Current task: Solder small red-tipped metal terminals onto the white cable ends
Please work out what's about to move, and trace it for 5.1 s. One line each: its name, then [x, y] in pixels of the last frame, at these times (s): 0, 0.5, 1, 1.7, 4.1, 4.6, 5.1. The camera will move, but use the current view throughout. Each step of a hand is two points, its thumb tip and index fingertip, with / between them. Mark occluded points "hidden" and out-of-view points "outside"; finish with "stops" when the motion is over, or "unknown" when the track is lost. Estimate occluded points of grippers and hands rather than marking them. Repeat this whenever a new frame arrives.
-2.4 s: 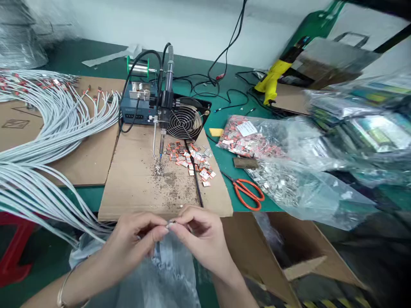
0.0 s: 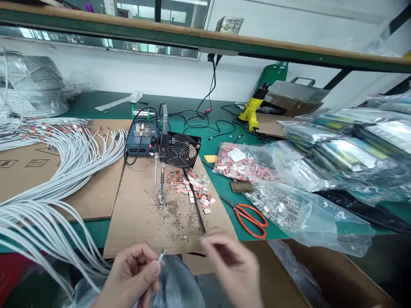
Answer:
white cable: [160, 258] [147, 251] [149, 260] [150, 272] [158, 260] [155, 255] [129, 229]
red-handled scissors: [246, 217] [252, 216] [234, 238] [194, 288] [247, 212] stops
left hand: [163, 256]/[156, 269] [143, 252]/[153, 247] [144, 262]/[157, 250] [147, 277]/[162, 260] [157, 259]/[156, 271] [155, 253]/[150, 264] [148, 208]/[147, 203]
right hand: [203, 238]/[201, 244] [251, 220]/[247, 212] unknown

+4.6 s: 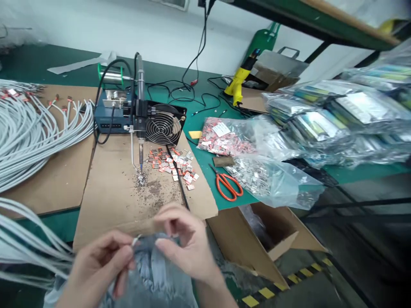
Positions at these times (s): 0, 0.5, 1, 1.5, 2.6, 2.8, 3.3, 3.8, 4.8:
white cable: [134, 242] [101, 220] [100, 213] [99, 214] [100, 210] [101, 210] [100, 214] stops
red-tipped metal terminal: hidden [189, 187] [160, 183] [145, 175] stops
left hand: [132, 242]/[129, 250] [123, 194]/[124, 187] [142, 180]/[138, 185] stops
right hand: [158, 231]/[158, 219] [193, 189]/[193, 191] [155, 185]/[158, 187] [142, 175]/[145, 176] [143, 172]/[146, 173] [143, 171]/[146, 171] [143, 173]/[146, 173] stops

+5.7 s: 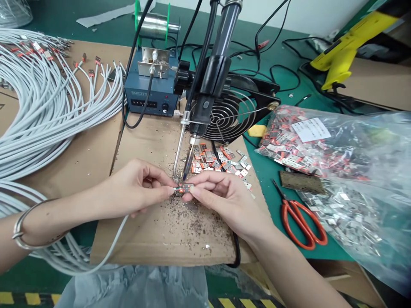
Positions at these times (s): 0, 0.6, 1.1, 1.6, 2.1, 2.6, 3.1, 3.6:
white cable: [119, 233] [119, 233] [120, 232] [123, 233] [123, 235] [123, 234] [126, 236] [125, 305]
red-tipped metal terminal: [186, 188] [187, 188] [186, 188] [185, 188] [186, 191] [187, 191] [185, 196] [204, 268]
left hand: [176, 191]/[176, 196] [176, 193]/[176, 197] [176, 194]/[175, 197] [176, 193]/[173, 198] [177, 193]/[176, 199] [177, 193]/[175, 200] [178, 202]/[176, 207] [184, 282]/[185, 285]
right hand: [186, 189]/[187, 184] [187, 188]/[187, 185] [185, 190]/[187, 186] [184, 191]/[185, 187] [186, 192]/[186, 189] [186, 192]/[186, 188] [186, 202]/[186, 196] [205, 281]/[203, 268]

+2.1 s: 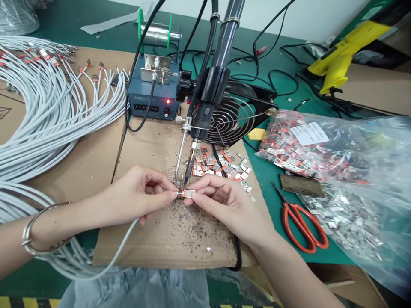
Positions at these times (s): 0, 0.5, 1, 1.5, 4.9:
white cable: [127, 237] [126, 236] [129, 238] [129, 306] hidden
red-tipped metal terminal: [188, 194] [189, 193] [187, 199] [206, 270] hidden
left hand: [179, 196]/[177, 202] [179, 196]/[177, 203] [180, 204]/[178, 210] [187, 283]/[188, 287] outside/[21, 141]
right hand: [188, 195]/[188, 192] [188, 195]/[188, 191] [188, 204]/[188, 199] [207, 283]/[205, 270] unknown

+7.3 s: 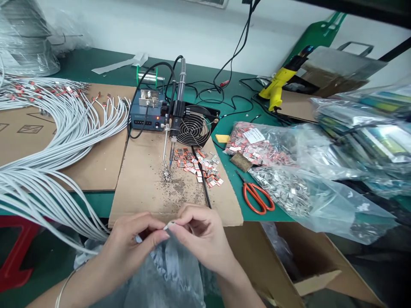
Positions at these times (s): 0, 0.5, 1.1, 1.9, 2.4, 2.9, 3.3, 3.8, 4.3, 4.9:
white cable: [166, 228] [164, 230] [166, 226] [164, 225] [165, 220] [156, 224] [128, 224] [127, 197] [129, 194] [130, 193]
red-tipped metal terminal: hidden hidden hidden hidden hidden hidden [199, 179] [194, 174] [173, 173] [173, 171]
left hand: [167, 231]/[166, 239] [167, 232]/[166, 246] [162, 227]/[167, 235] [167, 229]/[161, 240] [170, 226]/[162, 230] [158, 224]/[154, 234] [156, 204]/[143, 212] [168, 177]/[164, 180] [168, 175]/[169, 179] [168, 174]/[170, 179]
right hand: [170, 222]/[176, 235] [172, 234]/[165, 230] [168, 226]/[167, 232] [167, 219]/[170, 232] [189, 209]/[190, 214] [217, 187]/[213, 186] [201, 180]/[200, 180] [193, 175]/[191, 177] [171, 175]/[172, 172] [172, 171]/[172, 170]

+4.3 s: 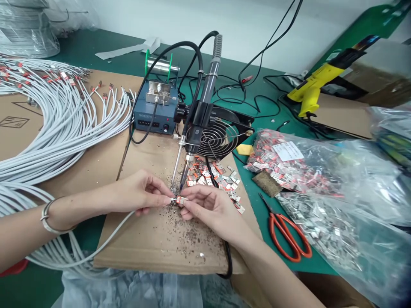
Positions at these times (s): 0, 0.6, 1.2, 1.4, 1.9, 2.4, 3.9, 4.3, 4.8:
right hand: [179, 204]/[179, 196] [180, 198]/[180, 194] [183, 197]/[182, 192] stops

